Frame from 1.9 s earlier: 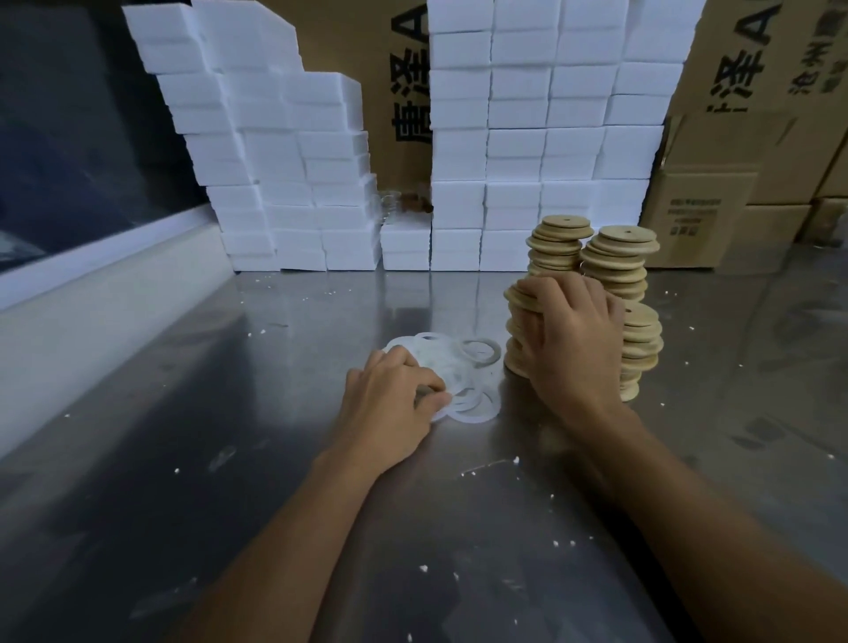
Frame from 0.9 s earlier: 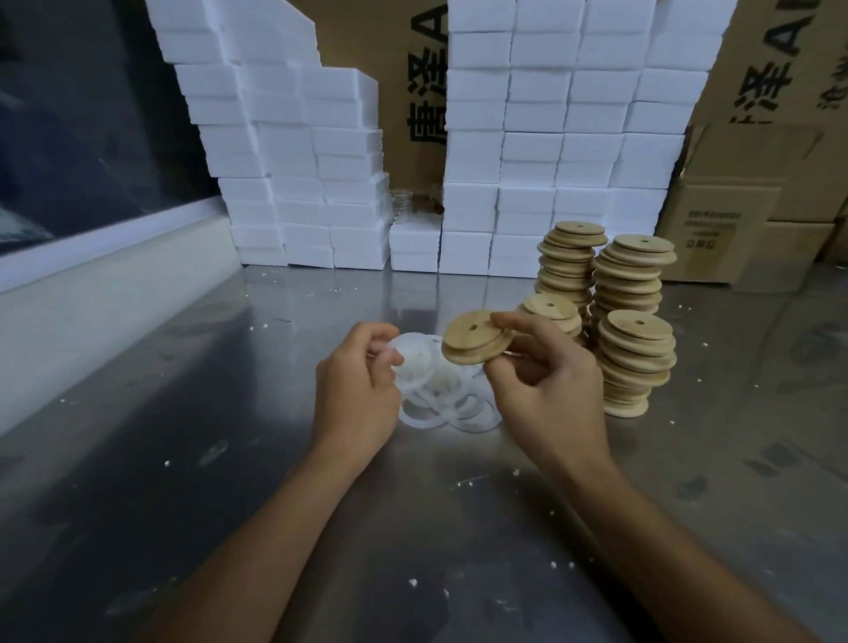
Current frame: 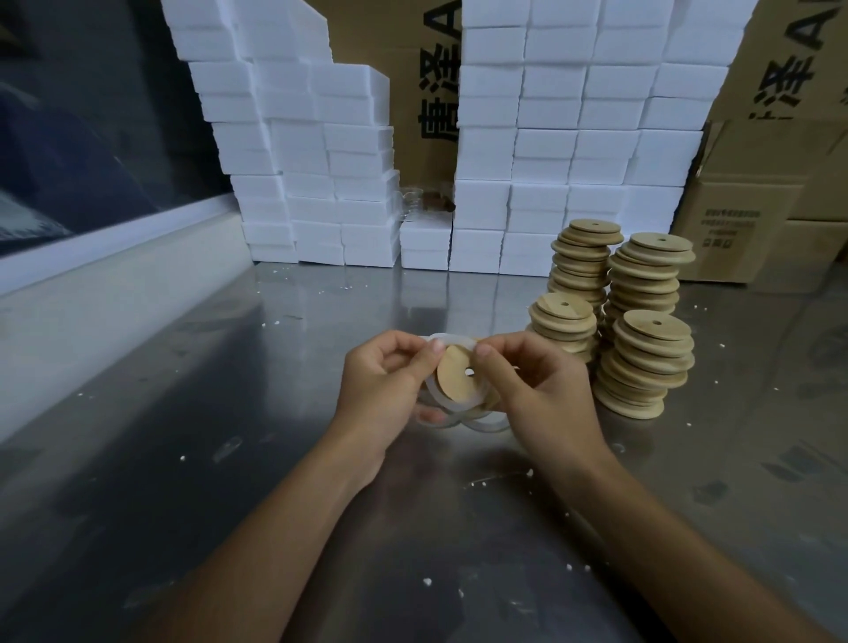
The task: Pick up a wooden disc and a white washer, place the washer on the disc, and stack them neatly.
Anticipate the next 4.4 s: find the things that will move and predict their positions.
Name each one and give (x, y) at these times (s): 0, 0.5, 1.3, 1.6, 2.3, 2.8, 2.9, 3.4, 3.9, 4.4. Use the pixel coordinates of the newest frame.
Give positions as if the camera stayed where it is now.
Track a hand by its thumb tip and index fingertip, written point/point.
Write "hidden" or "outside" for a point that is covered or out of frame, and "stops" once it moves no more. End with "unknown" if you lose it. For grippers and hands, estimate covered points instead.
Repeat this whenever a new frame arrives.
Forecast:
wooden disc with center hole: (462, 374) (463, 379) (463, 389) (460, 387) (460, 393) (462, 396) (462, 397) (462, 397) (450, 395) (443, 394)
white translucent washer: (439, 386) (459, 395) (461, 405) (459, 406) (460, 414) (462, 420) (462, 422) (462, 424) (451, 419) (442, 417)
left hand: (439, 341)/(436, 355) (438, 349)/(440, 357) (432, 363)/(435, 372) (428, 365)/(432, 372) (435, 372)/(437, 379) (446, 370)/(447, 377) (444, 371)/(441, 381) (436, 375)/(432, 383) (437, 380)/(433, 375) (425, 371)/(426, 373)
right hand: (480, 348)/(475, 356) (495, 346)/(489, 356) (493, 366)/(491, 373) (489, 366)/(488, 373) (483, 380)/(487, 383) (479, 379)/(482, 383) (480, 381)/(483, 385) (486, 387)/(489, 391) (475, 393)/(473, 389) (471, 396)/(475, 398)

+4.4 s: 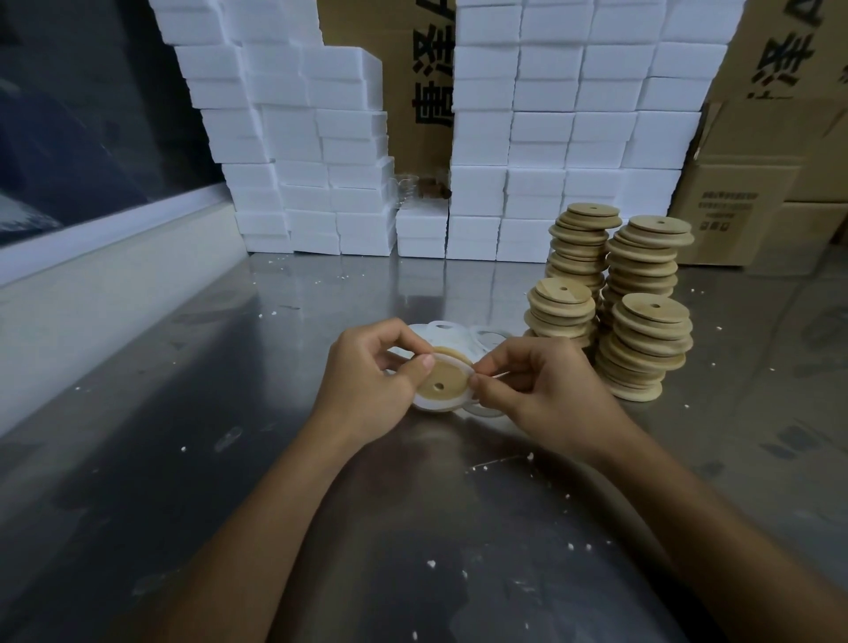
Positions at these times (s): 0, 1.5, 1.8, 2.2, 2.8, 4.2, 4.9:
wooden disc with center hole: (443, 381) (451, 381) (450, 379) (455, 380) (460, 389) (457, 365) (454, 368)
white translucent washer: (443, 403) (451, 405) (450, 405) (456, 408) (461, 413) (458, 349) (457, 351)
left hand: (424, 358)/(426, 360) (437, 363)/(436, 364) (433, 365)/(431, 371) (445, 361)/(437, 362) (450, 370)/(461, 369) (423, 362)/(435, 357) (435, 363)/(445, 351)
right hand: (470, 382)/(475, 383) (477, 373)/(479, 377) (478, 378)/(481, 381) (478, 372)/(478, 372) (495, 385)/(491, 387) (488, 366)/(490, 366) (484, 366)/(482, 365)

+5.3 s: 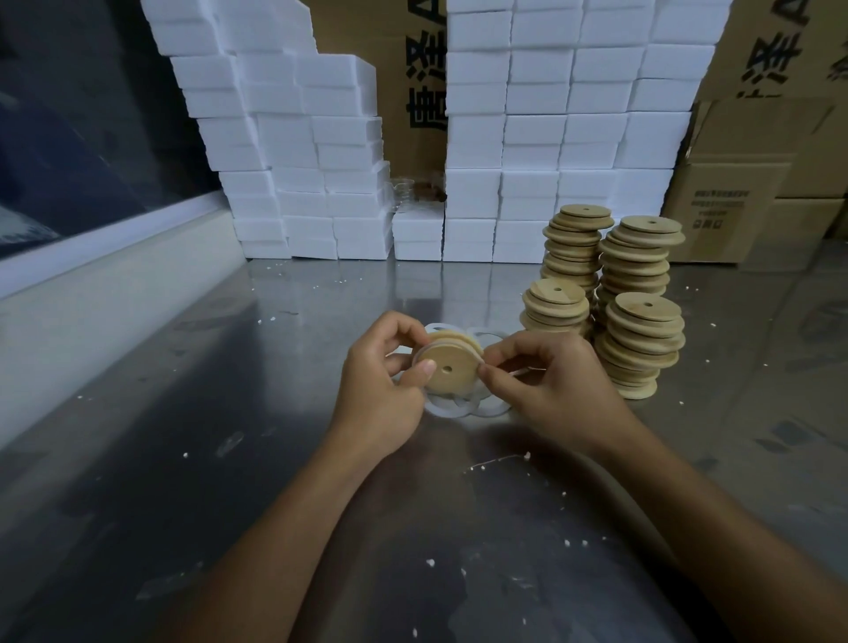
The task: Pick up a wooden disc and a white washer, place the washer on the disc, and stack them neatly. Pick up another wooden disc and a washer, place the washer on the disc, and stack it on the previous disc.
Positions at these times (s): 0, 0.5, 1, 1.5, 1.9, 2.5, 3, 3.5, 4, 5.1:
wooden disc with center hole: (448, 365) (449, 365) (470, 371) (457, 350) (454, 345) (446, 333) (329, 325) (313, 325) (320, 326) (320, 326)
white translucent washer: (450, 343) (450, 340) (464, 338) (458, 318) (454, 312) (445, 299) (328, 300) (312, 314) (322, 321) (322, 321)
left hand: (427, 366)/(430, 347) (430, 364)/(424, 350) (456, 369)/(450, 351) (434, 343)/(422, 346) (430, 343)/(418, 353) (434, 338)/(421, 357) (326, 333)/(303, 332) (311, 322)/(293, 324) (301, 332)/(307, 335) (462, 409)/(450, 406)
right hand: (480, 373)/(479, 373) (481, 363)/(482, 371) (480, 349)/(484, 349) (475, 355)/(490, 350) (468, 359)/(481, 353) (467, 360)/(477, 348) (486, 356)/(496, 366) (481, 360)/(490, 369) (548, 315)/(553, 315) (635, 338)/(635, 297)

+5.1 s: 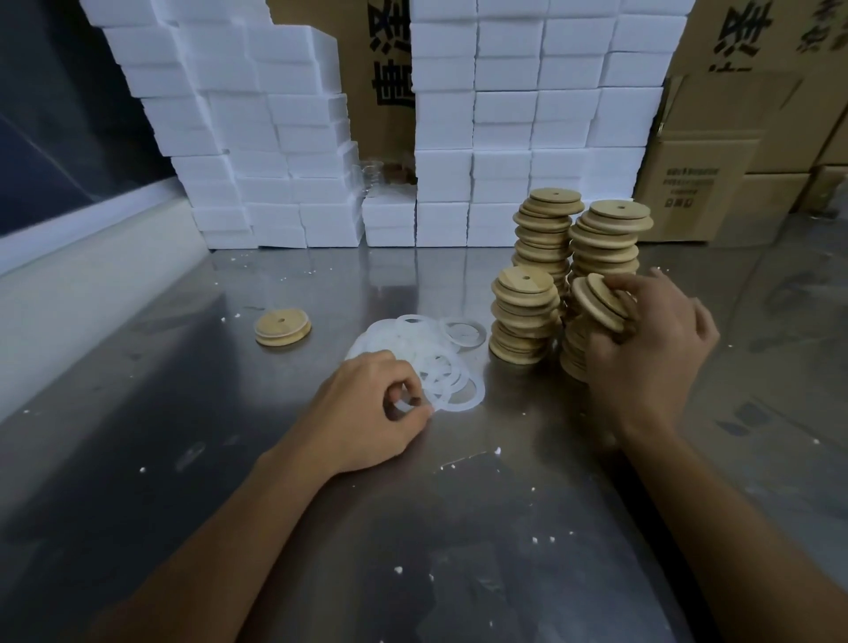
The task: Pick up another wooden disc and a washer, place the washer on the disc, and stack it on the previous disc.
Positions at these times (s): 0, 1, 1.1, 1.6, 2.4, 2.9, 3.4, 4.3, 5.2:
wooden disc with center hole: (603, 302) (466, 352) (467, 356) (450, 373) (444, 370) (441, 373) (440, 367) (445, 368) (439, 364)
white translucent washer: hidden (404, 348) (409, 350) (428, 378) (433, 364) (435, 366) (439, 363) (447, 372) (440, 371)
left hand: (433, 406)/(420, 403) (370, 333)/(386, 325) (381, 337)/(392, 325) (415, 346)/(413, 343) (431, 352)/(431, 338) (430, 357)/(425, 345) (420, 345)/(425, 352) (418, 355)/(420, 362) (403, 363)/(404, 365)
right hand: (603, 328)/(603, 286) (481, 359)/(467, 324) (481, 339)/(457, 333) (455, 348)/(449, 342) (458, 342)/(454, 335) (460, 345)/(460, 347) (463, 347)/(462, 349) (472, 355)/(468, 358) (469, 365)/(470, 367)

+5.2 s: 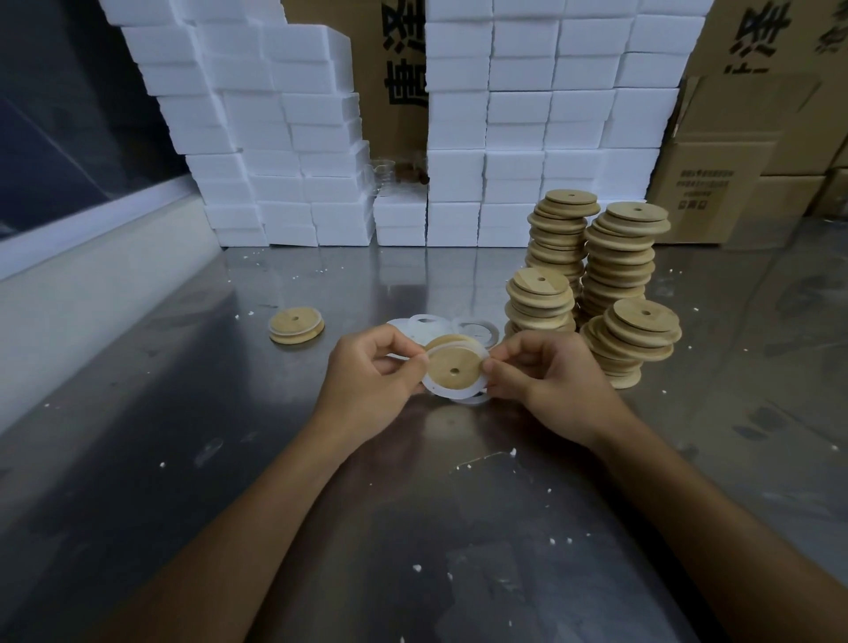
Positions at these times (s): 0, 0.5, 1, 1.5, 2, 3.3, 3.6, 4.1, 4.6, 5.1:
white translucent washer: (454, 371) (445, 379) (439, 376) (449, 363) (446, 372) (453, 357) (452, 356) (451, 344) (449, 352) (451, 340)
left hand: (418, 362)/(420, 365) (434, 354)/(433, 355) (420, 355)/(421, 355) (428, 350)/(428, 343) (434, 360)/(432, 353) (438, 362)/(437, 351) (437, 363)/(437, 350) (438, 357)/(431, 343) (439, 364)/(443, 347) (438, 358)/(431, 340)
right hand: (484, 365)/(485, 367) (470, 368)/(468, 366) (467, 375)/(467, 379) (478, 356)/(481, 358) (474, 360)/(471, 360) (480, 363)/(478, 361) (481, 365)/(476, 362) (476, 355)/(472, 349) (478, 366)/(470, 362) (477, 356)/(475, 354)

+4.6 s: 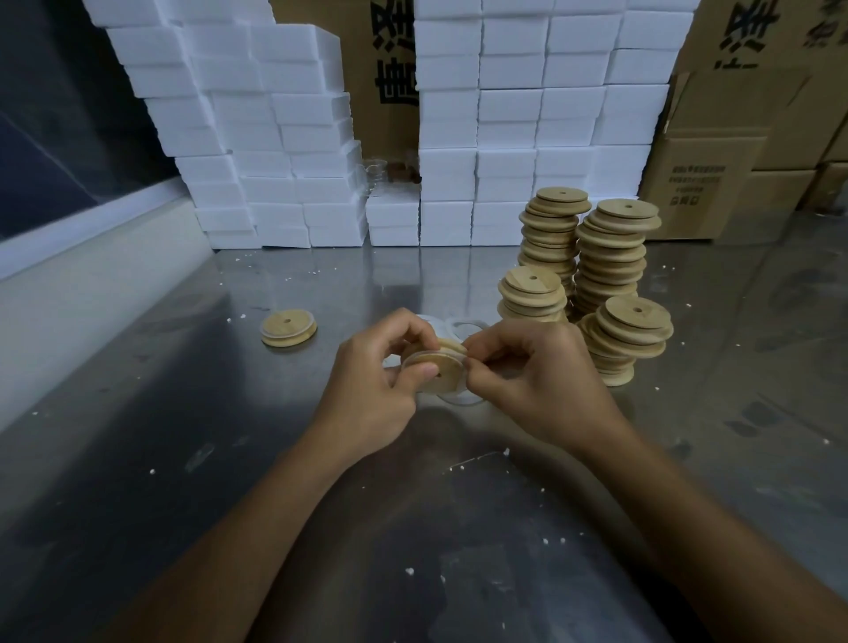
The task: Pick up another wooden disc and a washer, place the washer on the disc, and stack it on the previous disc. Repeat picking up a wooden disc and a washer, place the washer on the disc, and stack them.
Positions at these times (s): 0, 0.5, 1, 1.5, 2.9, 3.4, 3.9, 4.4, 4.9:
wooden disc with center hole: (439, 367) (439, 362) (437, 361) (431, 348) (454, 363) (446, 345) (359, 321) (285, 307) (278, 318)
white translucent washer: (441, 353) (443, 341) (444, 338) (434, 324) (453, 338) (438, 367) (358, 335) (287, 317) (271, 325)
wooden disc with center hole: (636, 316) (636, 316) (636, 316) (636, 316) (636, 316) (636, 316) (636, 316) (636, 316) (612, 317)
left hand: (431, 364)/(434, 348) (430, 359)/(423, 341) (423, 360)/(415, 344) (418, 348)/(405, 336) (434, 354)/(428, 346) (467, 384)/(436, 316) (383, 339)/(349, 300) (295, 318)/(270, 294) (368, 329)/(358, 316)
right hand: (470, 366)/(462, 362) (469, 357)/(467, 354) (468, 362)/(467, 361) (464, 359)/(466, 366) (466, 349)/(460, 329) (461, 342)/(468, 319) (456, 352)/(454, 341) (505, 313)/(499, 308) (575, 322)/(615, 295)

